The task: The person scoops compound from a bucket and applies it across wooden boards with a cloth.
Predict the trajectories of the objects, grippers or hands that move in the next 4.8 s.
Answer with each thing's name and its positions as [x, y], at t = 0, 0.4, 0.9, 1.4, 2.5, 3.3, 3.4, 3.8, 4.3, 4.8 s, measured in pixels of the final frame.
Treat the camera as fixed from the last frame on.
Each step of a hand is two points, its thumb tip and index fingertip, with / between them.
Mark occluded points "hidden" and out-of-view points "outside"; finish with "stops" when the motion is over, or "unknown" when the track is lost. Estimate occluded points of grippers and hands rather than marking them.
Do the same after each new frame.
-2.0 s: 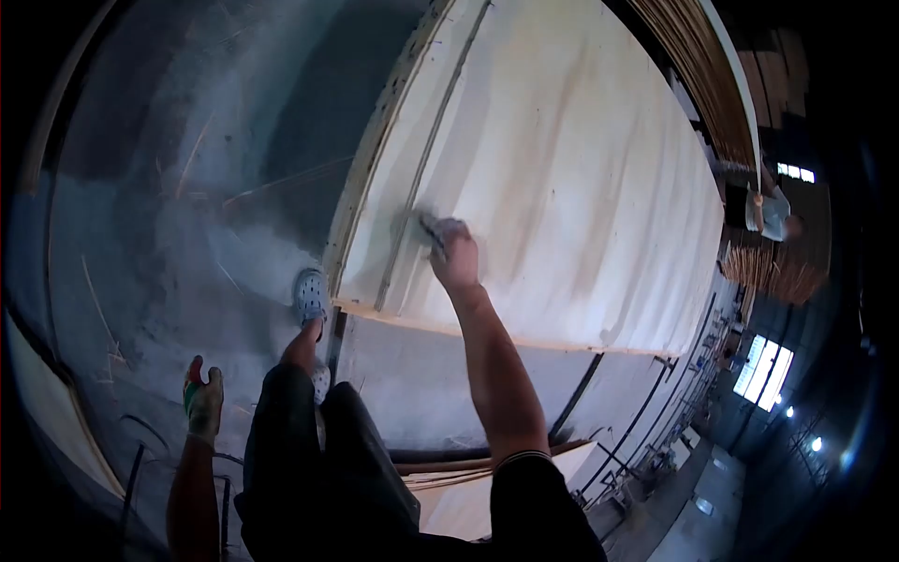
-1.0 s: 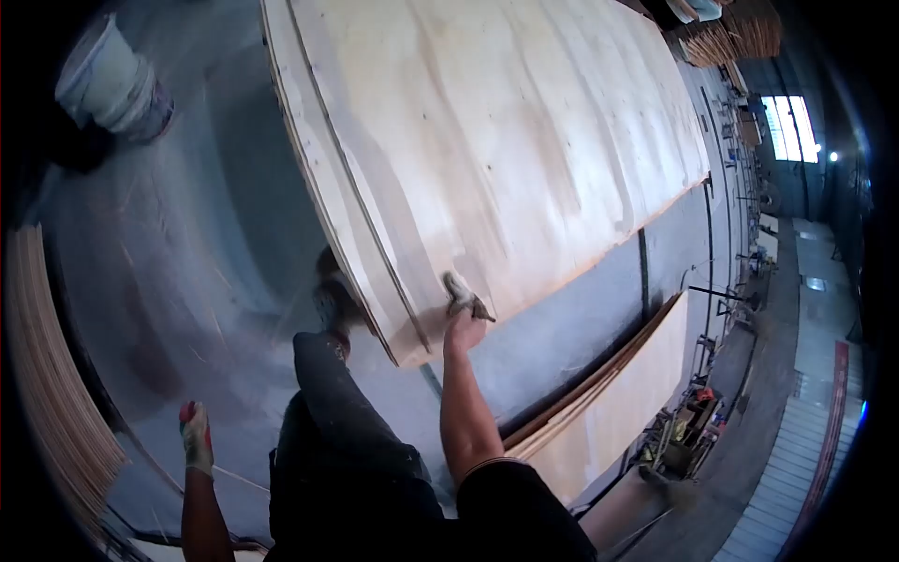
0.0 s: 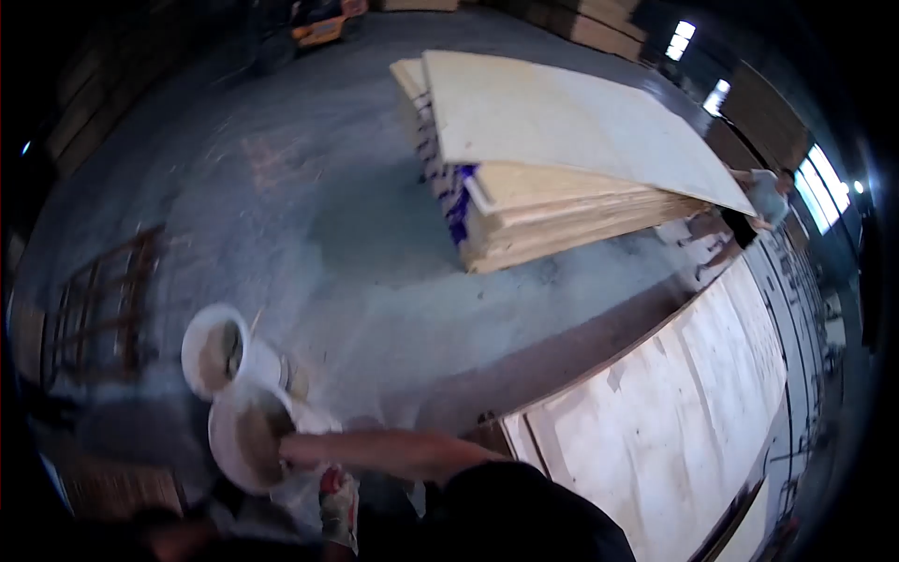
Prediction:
putty-covered scraper: [580, 411] [533, 243] [583, 300] [623, 343] hidden [261, 525] [258, 522] [272, 519] [114, 303] [319, 49]
large plywood sheet: [583, 126] [583, 126] [649, 208] [636, 230] [683, 547] [670, 266] stops
left hand: [336, 475]/[336, 466] [443, 155]/[444, 164] [563, 259]/[562, 271] [565, 194]/[562, 202] outside [342, 531]/[337, 530] [309, 528]/[306, 526] [274, 516]/[280, 520] [249, 258]/[254, 265] [324, 56]/[327, 59]
right hand: [295, 458]/[292, 455] [535, 236]/[522, 239] [591, 297]/[569, 302] [622, 335]/[617, 344] [562, 523]/[564, 520] [265, 526]/[260, 520] [259, 523]/[255, 519] [276, 521]/[276, 520] [116, 304]/[117, 313] [318, 48]/[322, 49]

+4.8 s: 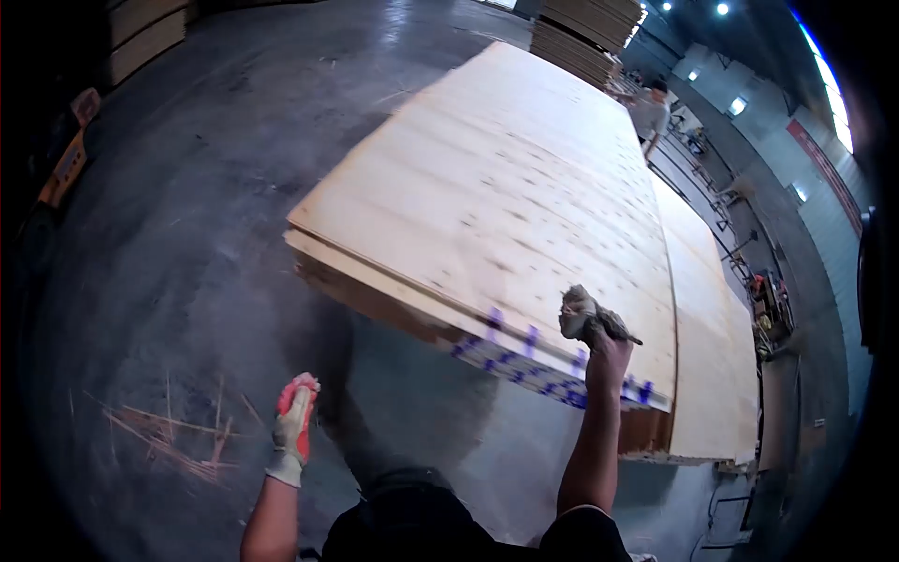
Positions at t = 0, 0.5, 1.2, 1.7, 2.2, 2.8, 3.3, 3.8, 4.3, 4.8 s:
putty-covered scraper: [590, 316] [93, 184] [128, 119] [203, 63] [235, 48] [236, 46] [190, 71] [181, 43] [208, 23] [194, 13]
left hand: [303, 392]/[309, 382] [137, 482]/[138, 476] [71, 204]/[76, 209] [150, 66]/[156, 63] [222, 22]/[225, 16] [224, 21]/[227, 15] [205, 31]/[212, 22] [199, 12]/[206, 12] [221, 2]/outside [220, 4]/outside
right hand: [592, 321]/[587, 309] [92, 180]/[93, 178] [127, 118]/[132, 115] [203, 57]/[208, 60] [237, 43]/[240, 46] [229, 49]/[237, 45] [188, 69]/[190, 73] [179, 43]/[183, 43] [207, 22]/[209, 22] [194, 12]/[196, 13]

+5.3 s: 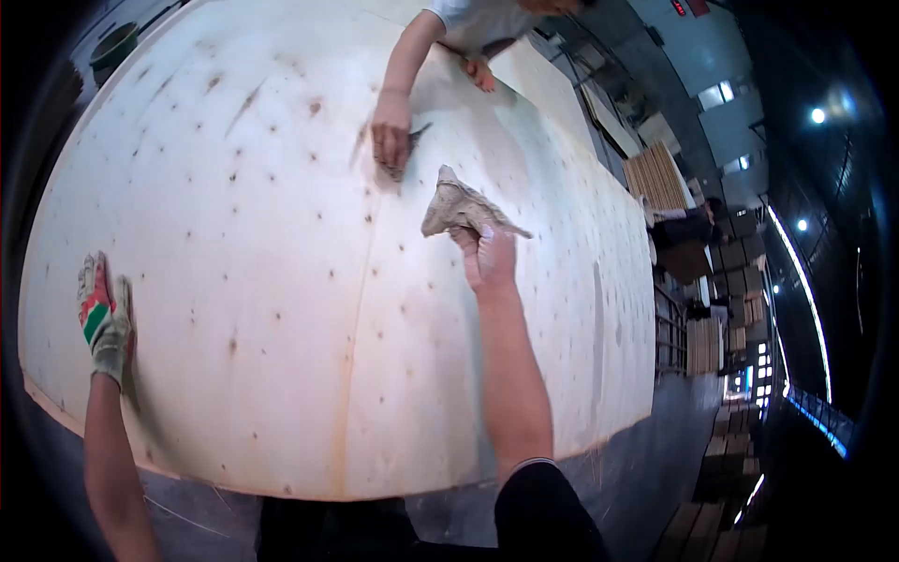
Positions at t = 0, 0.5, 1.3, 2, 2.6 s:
putty-covered scraper: [464, 209] [378, 268] [364, 521] hidden hidden
left hand: [121, 279]/[102, 253] [118, 296]/[96, 272] [67, 362]/[47, 329] unknown
right hand: [477, 212]/[468, 201] [393, 275]/[381, 264] [363, 525]/[366, 513] unknown

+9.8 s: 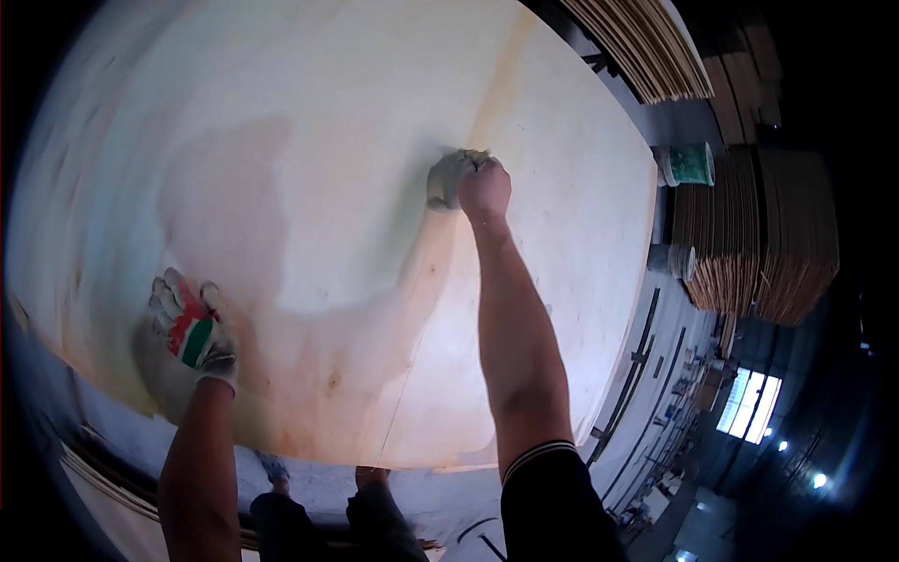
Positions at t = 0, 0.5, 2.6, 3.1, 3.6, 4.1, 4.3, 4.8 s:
putty-covered scraper: [461, 173] [354, 459] [80, 378] [84, 99] [28, 308] hidden hidden hidden
left hand: [207, 286]/[170, 274] [205, 318]/[166, 303] [30, 309]/[35, 302] unknown
right hand: [474, 177]/[475, 174] [363, 464]/[357, 447] [79, 382]/[80, 367] [82, 89]/[90, 89] [31, 322]/[26, 298] unknown

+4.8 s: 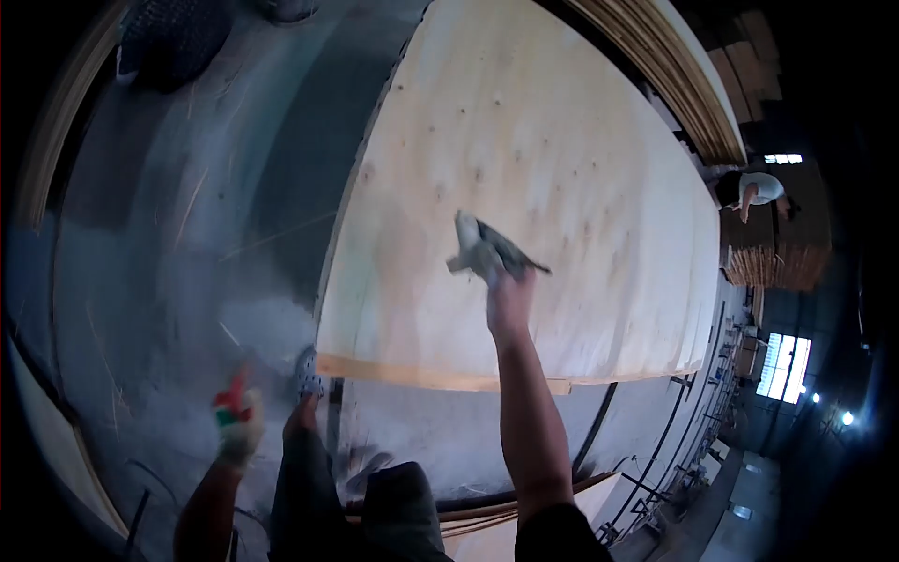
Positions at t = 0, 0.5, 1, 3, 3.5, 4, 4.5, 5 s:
putty-covered scraper: [489, 251] [419, 83] [350, 361] hidden outside outside outside outside
large plywood sheet with purple marks: [707, 70] [707, 70] [707, 70] [707, 70] outside outside outside outside
left hand: [252, 403]/[245, 383] [199, 477]/[200, 472] [168, 442]/[166, 430] unknown
right hand: [494, 252]/[487, 242] [428, 99]/[428, 92] [348, 361]/[341, 335] unknown

